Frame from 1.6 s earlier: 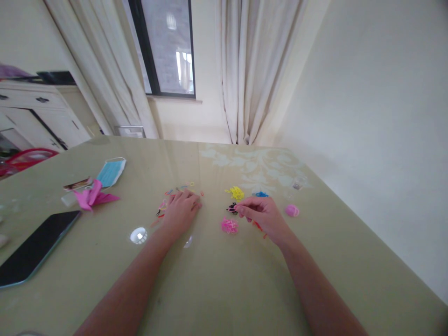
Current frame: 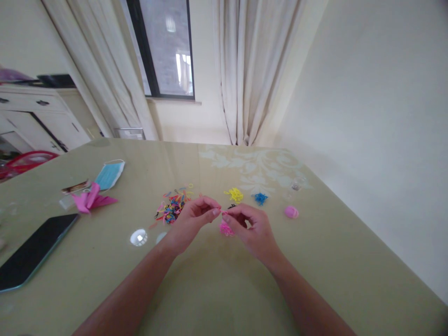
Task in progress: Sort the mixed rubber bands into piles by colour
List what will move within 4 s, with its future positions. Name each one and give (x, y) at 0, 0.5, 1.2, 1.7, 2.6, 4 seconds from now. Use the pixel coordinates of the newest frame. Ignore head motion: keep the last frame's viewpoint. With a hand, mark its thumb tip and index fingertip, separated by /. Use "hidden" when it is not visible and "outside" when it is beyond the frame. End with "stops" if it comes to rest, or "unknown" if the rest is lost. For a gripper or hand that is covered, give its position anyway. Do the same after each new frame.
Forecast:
pink rubber band: (221, 211) (224, 209) (229, 219) hidden hidden hidden
yellow rubber band: hidden hidden hidden hidden (227, 211) (240, 199)
left hand: (222, 210)/(219, 211) (220, 208)/(219, 208) (197, 203)/(203, 205) (201, 202)/(204, 205) (227, 215)/(226, 210) (206, 190)/(209, 188)
right hand: (223, 215)/(223, 221) (228, 212)/(226, 212) (230, 219)/(227, 220) (233, 216)/(230, 217) (229, 209)/(226, 208) (245, 204)/(242, 204)

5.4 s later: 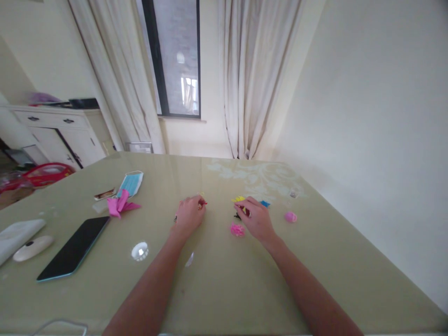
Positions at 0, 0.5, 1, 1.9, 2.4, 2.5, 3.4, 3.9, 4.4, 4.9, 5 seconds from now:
red rubber band: (205, 203) (204, 203) (204, 201) (233, 214) (242, 214) (245, 212) (251, 215) (264, 224) hidden hidden hidden
red rubber band: hidden hidden hidden (231, 212) (219, 202) (218, 203) (222, 200) (229, 207) (238, 218) stops
left hand: (202, 205)/(205, 204) (202, 204)/(204, 205) (200, 203)/(205, 202) (230, 212)/(232, 214) (218, 203)/(220, 204) (217, 203)/(219, 204) (219, 201)/(221, 201) (227, 206)/(228, 207) (238, 218)/(235, 216) (240, 219)/(238, 219) (240, 219)/(238, 219)
right hand: (237, 207)/(234, 208) (238, 216)/(234, 216) (238, 217)/(234, 219) (232, 217)/(230, 217) (243, 212)/(235, 217) (247, 210)/(238, 218) (252, 213)/(248, 219) (266, 221)/(263, 224) unknown

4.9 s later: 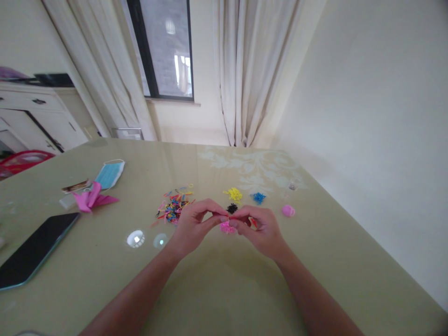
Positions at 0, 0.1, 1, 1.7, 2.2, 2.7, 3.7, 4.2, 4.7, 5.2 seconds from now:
red rubber band: (229, 217) (230, 216) (240, 205) (260, 218) hidden hidden hidden hidden hidden hidden
yellow rubber band: hidden hidden hidden hidden (189, 193) (187, 191) (229, 212) (242, 198) (237, 190) hidden
left hand: (229, 217)/(227, 217) (230, 216)/(228, 216) (192, 200)/(193, 201) (184, 199)/(188, 198) (184, 195)/(186, 194) (182, 192)/(185, 193) (225, 213)/(227, 210) (192, 202)/(195, 203) (195, 197)/(198, 198) (206, 195)/(208, 193)
right hand: (229, 223)/(229, 223) (232, 218)/(230, 219) (245, 206)/(242, 213) (259, 216)/(265, 223) (248, 208)/(258, 216) (242, 209)/(254, 217) (233, 213)/(231, 215) (246, 199)/(242, 200) (242, 192)/(238, 190) (229, 205)/(227, 201)

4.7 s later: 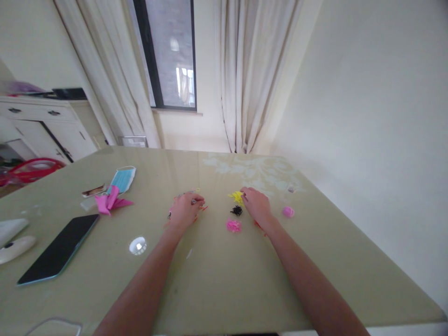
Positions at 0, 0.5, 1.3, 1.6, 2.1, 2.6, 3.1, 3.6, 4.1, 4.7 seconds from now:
black rubber band: hidden (218, 199) (232, 211) (233, 209) (237, 209) hidden hidden hidden hidden hidden
black rubber band: hidden (215, 198) (218, 198) (219, 200) (226, 205) (229, 208) (231, 208) (239, 201) (236, 209) hidden
left hand: (201, 201)/(203, 201) (213, 198)/(214, 196) (216, 196)/(214, 196) (217, 197)/(217, 198) (222, 203)/(223, 202) (226, 205)/(225, 206) (226, 207)/(226, 206) (204, 206)/(204, 207) (204, 203)/(205, 206) (226, 208)/(226, 208)
right hand: (244, 195)/(240, 194) (234, 207)/(231, 204) (235, 213)/(233, 211) (238, 207)/(236, 206) (239, 206)/(236, 208) (236, 209)/(235, 205) (235, 211)/(234, 212) (244, 202)/(241, 205) (239, 208)/(236, 211) (233, 210)/(231, 204)

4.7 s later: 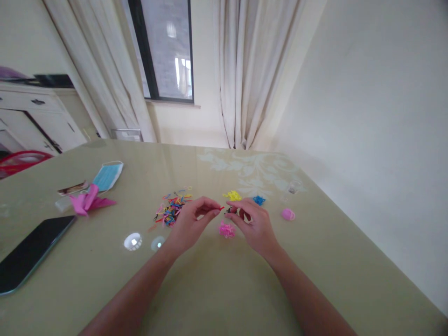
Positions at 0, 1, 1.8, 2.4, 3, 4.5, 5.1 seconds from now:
red rubber band: (223, 207) (241, 219) hidden hidden hidden hidden hidden
yellow rubber band: hidden hidden hidden (224, 214) (227, 215) (233, 198) hidden
red rubber band: hidden hidden hidden hidden (222, 214) (211, 196) (219, 209)
left hand: (219, 210)/(220, 210) (192, 206)/(194, 209) (197, 195)/(198, 195) (226, 215)/(223, 212) (226, 213)/(223, 218) (212, 198)/(212, 197) (219, 207)/(218, 206)
right hand: (226, 212)/(225, 206) (245, 217)/(243, 219) (247, 207)/(246, 209) (225, 219)/(225, 216) (232, 211)/(229, 220) (237, 201)/(233, 203) (219, 220)/(224, 215)

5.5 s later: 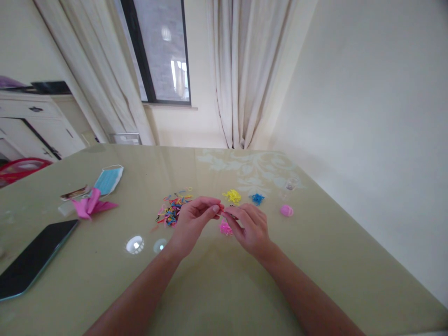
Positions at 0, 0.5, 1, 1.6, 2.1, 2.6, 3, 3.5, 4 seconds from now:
red rubber band: (221, 208) (223, 210) (240, 198) (257, 219) hidden hidden hidden hidden hidden
blue rubber band: hidden hidden hidden hidden hidden (220, 204) (222, 210) (241, 205) (249, 190)
left hand: (221, 207)/(220, 204) (222, 205)/(220, 210) (204, 204)/(205, 202) (189, 205)/(190, 208) (188, 200)/(190, 203) (216, 206)/(220, 204) (218, 209)/(223, 206) (195, 210)/(196, 211) (191, 206)/(193, 210)
right hand: (226, 216)/(222, 213) (229, 207)/(227, 215) (244, 198)/(244, 205) (256, 213)/(271, 220) (237, 202)/(249, 215) (224, 212)/(223, 207) (226, 211)/(224, 212) (243, 204)/(242, 207) (252, 190)/(251, 193)

